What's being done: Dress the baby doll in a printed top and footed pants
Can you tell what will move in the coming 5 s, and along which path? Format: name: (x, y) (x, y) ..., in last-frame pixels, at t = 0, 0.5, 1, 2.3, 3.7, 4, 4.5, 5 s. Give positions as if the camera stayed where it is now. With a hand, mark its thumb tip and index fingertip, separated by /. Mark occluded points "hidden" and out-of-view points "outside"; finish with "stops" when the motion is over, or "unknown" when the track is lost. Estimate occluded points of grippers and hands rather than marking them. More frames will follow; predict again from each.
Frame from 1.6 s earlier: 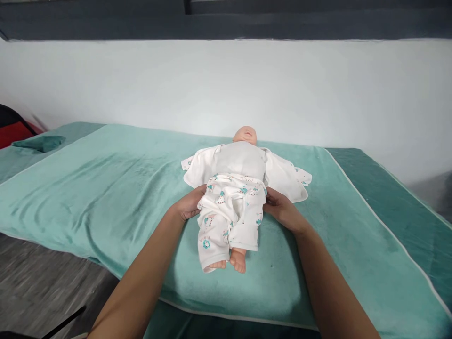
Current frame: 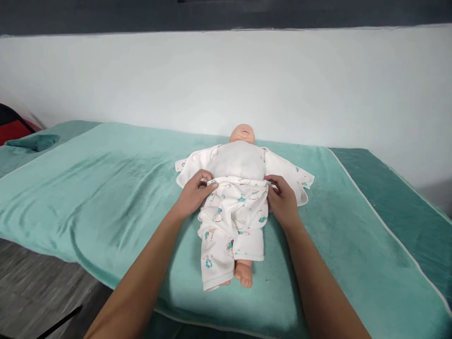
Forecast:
baby doll: (239, 176) (241, 170) (241, 170) (242, 167) (240, 168) stops
white printed baby pants: (232, 223) (228, 213) (242, 216) (240, 211) (238, 215) (237, 214) stops
left hand: (218, 185)/(212, 184) (216, 160)/(211, 162) (223, 165)/(224, 171) (226, 177)/(231, 167) (225, 170)/(226, 164) (221, 170)/(219, 169) (217, 168)/(215, 163) (217, 162)/(220, 159)
right hand: (266, 184)/(263, 178) (265, 179)/(263, 182) (267, 170)/(267, 174) (257, 177)/(254, 171) (254, 173)/(253, 175) (258, 173)/(259, 172) (262, 171)/(265, 167) (261, 168)/(263, 166)

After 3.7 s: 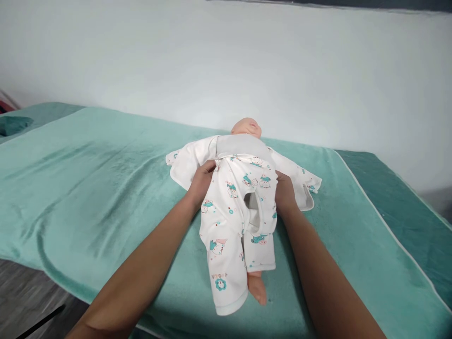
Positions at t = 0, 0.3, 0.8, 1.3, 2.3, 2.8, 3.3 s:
white printed baby pants: (238, 223) (237, 221) (235, 222) (234, 222) (234, 223) (236, 214) (236, 211)
left hand: (226, 170)/(227, 164) (220, 171)/(219, 169) (216, 167)/(214, 162) (217, 161)/(221, 157) (225, 161)/(222, 162) (220, 143)/(216, 149) (226, 143)/(225, 146)
right hand: (259, 176)/(257, 178) (263, 175)/(263, 174) (267, 173)/(271, 169) (267, 171)/(269, 168) (257, 177)/(263, 177) (252, 148)/(260, 154) (251, 144)/(249, 151)

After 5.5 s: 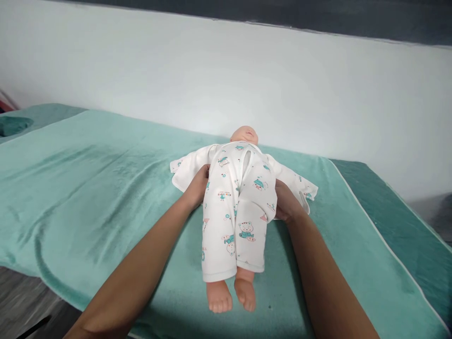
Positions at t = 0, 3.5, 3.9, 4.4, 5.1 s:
white printed baby pants: (237, 207) (232, 223) (233, 221) (234, 212) (234, 212)
right hand: (257, 186)/(256, 178) (260, 180)/(262, 184) (262, 179)/(262, 182) (266, 173)/(266, 170) (263, 160)/(261, 160)

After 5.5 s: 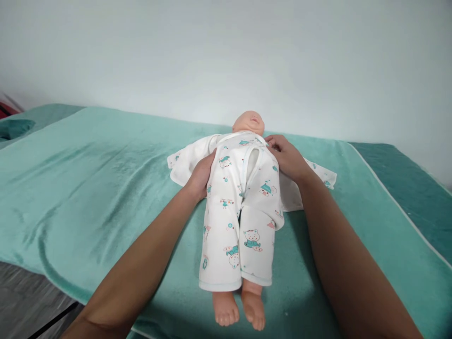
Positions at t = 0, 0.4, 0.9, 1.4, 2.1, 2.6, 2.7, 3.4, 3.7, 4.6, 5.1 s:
white printed baby pants: (241, 207) (241, 207) (240, 206) (239, 205) (233, 215) (231, 216) (229, 221) (232, 228) (239, 210) (240, 220) (242, 218)
left hand: (222, 148)/(230, 152) (222, 149)/(230, 152) (218, 152)/(221, 160) (217, 159)/(224, 159) (194, 262)/(201, 245) (203, 290)/(207, 291) (202, 305)/(207, 306) (185, 306)/(196, 298) (228, 292)/(244, 278) (247, 316)/(253, 332) (193, 241)/(202, 228)
right hand: (264, 145)/(267, 150) (265, 137)/(267, 139) (257, 139)/(253, 132) (258, 140)/(251, 134) (260, 282)/(261, 247) (224, 286)/(220, 273) (223, 285)/(217, 279) (264, 300)/(259, 281) (262, 279)/(259, 274) (276, 326)/(276, 322) (296, 257)/(289, 240)

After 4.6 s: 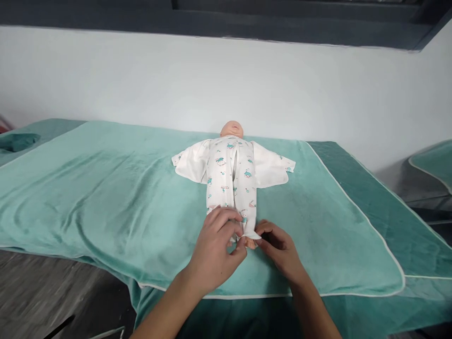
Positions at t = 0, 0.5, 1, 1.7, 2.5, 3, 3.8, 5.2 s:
left hand: (239, 234)/(243, 237) (201, 208)/(206, 200) (221, 185)/(224, 175) (228, 179)/(229, 169) (217, 199)/(225, 198) (210, 188)/(217, 189) (208, 183)/(213, 186) (243, 179)/(250, 178)
right hand: (256, 237)/(256, 239) (268, 208)/(264, 200) (248, 185)/(243, 175) (247, 185)/(245, 180) (260, 196)/(252, 197) (277, 176)/(286, 175) (260, 182)/(256, 173) (242, 145)/(241, 138)

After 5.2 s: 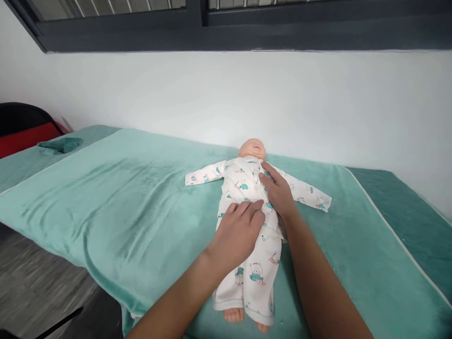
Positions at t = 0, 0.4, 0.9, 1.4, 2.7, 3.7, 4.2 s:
left hand: (256, 220)/(265, 220) (228, 172)/(233, 169) (252, 155)/(257, 161) (254, 158)/(258, 160) (251, 156)/(250, 160) (253, 159)/(246, 165) (248, 165)/(245, 166)
right hand: (260, 172)/(260, 162) (261, 172)/(260, 161) (259, 161)/(262, 167) (260, 157)/(259, 162) (258, 155)/(257, 161) (250, 163)/(252, 161) (252, 169)/(254, 161)

